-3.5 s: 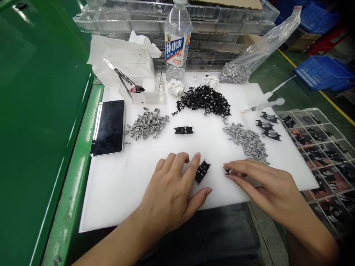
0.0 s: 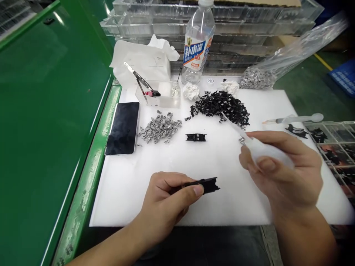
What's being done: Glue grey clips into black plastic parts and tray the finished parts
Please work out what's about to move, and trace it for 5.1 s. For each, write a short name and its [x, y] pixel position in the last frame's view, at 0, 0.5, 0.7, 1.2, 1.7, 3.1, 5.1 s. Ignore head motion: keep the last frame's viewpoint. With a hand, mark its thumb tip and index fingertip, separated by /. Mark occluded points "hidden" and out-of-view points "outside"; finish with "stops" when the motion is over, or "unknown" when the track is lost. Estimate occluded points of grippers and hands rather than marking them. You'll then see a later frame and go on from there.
white glue bottle with long nozzle: hidden [278, 157] [276, 163] [267, 166] [270, 166] [278, 170] hidden
left hand: [203, 186]/[189, 210] [207, 190]/[203, 208] [209, 191]/[205, 209] [208, 192]/[208, 208] [208, 192]/[205, 208] [206, 187]/[191, 213] [195, 179]/[178, 202]

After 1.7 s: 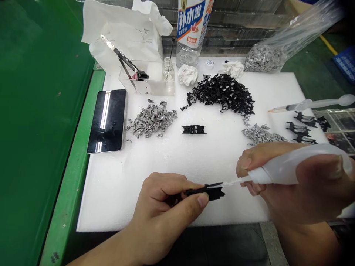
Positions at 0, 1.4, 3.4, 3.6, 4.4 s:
black plastic part: [209, 192] [207, 190] [199, 180] [205, 185] [209, 196]
white glue bottle with long nozzle: [293, 166] [307, 172] hidden outside hidden
left hand: [208, 195]/[205, 212] [206, 190]/[188, 219] [193, 179]/[174, 205] [199, 185]/[180, 209] [212, 200]/[205, 217]
right hand: [340, 162]/[253, 171] outside/[266, 166] unknown

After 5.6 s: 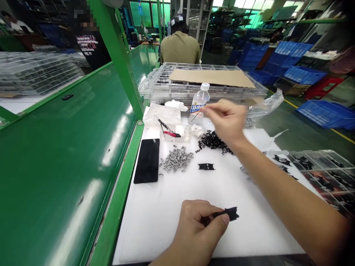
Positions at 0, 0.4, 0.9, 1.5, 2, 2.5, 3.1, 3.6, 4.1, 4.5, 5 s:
black plastic part: [228, 215] [230, 212] [231, 213] [230, 215] [229, 213] [226, 203] [220, 200] [220, 201] [228, 209] [229, 210] [228, 215]
thin metal applicator needle: [197, 115] [268, 201] [264, 205] [207, 116] [187, 127] [256, 126] [248, 203] [250, 202] [191, 119] [188, 127] [188, 127]
left hand: [230, 217]/[230, 228] [231, 215]/[235, 227] [231, 217]/[234, 229] [235, 219]/[229, 230] [232, 214]/[222, 219] [217, 193]/[215, 208] [214, 196]/[205, 226] [216, 196]/[207, 226] [232, 211]/[226, 219] [231, 212]/[228, 217] [224, 221]/[232, 211]
right hand: [204, 109]/[204, 110] [275, 196]/[279, 204] [267, 201]/[265, 200] [214, 112]/[214, 114] [188, 120]/[189, 118] [261, 136]/[265, 131] [259, 205]/[261, 204] [268, 201]/[269, 201] [195, 114]/[196, 116] [190, 125]/[193, 121] [275, 152]/[285, 144]

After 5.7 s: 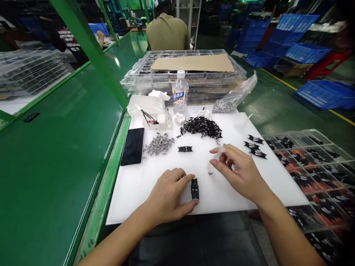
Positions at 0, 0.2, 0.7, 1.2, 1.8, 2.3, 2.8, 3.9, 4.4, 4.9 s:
clear syringe with orange tip: [221, 151] [226, 153] [217, 153] [220, 154] [219, 169] [219, 173] [226, 181] stops
small grey clip: [210, 173] [210, 173] [210, 173] [224, 164] hidden hidden hidden hidden hidden hidden
right hand: [212, 161]/[210, 158] [217, 157]/[217, 157] [212, 161]/[214, 149] [226, 168]/[225, 164] [215, 173]/[215, 170] [238, 159]/[226, 173] [249, 170]/[228, 188] [249, 171]/[228, 189] stops

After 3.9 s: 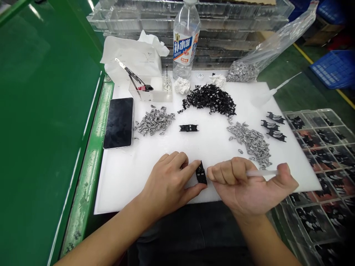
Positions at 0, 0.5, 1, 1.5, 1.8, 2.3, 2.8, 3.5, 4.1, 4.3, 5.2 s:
clear syringe with orange tip: [247, 174] [248, 174] [248, 175] [250, 177] [250, 178] [244, 178] [249, 178] [249, 178] [248, 182] [254, 167] [242, 172]
right hand: [292, 163]/[248, 182] [292, 162]/[250, 183] [295, 164]/[251, 184] [301, 171]/[251, 186] [302, 171]/[252, 186] [296, 172]/[245, 188] [308, 175]/[251, 188] [305, 175]/[250, 188] [319, 190]/[248, 193] [314, 167]/[249, 179] [289, 159]/[242, 182]

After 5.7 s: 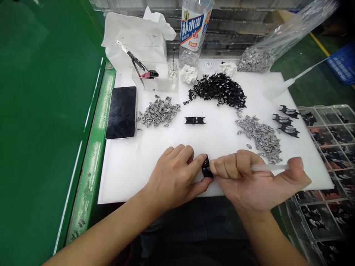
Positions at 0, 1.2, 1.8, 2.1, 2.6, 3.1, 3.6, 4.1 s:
clear syringe with orange tip: [254, 168] [256, 172] [256, 175] [257, 175] [259, 175] [256, 176] [256, 176] [256, 181]
right hand: [311, 156]/[254, 179] [318, 165]/[257, 183] [323, 171]/[256, 185] [325, 172]/[258, 185] [329, 172]/[259, 185] [325, 173]/[256, 185] [326, 174]/[256, 185] [338, 192]/[251, 191]

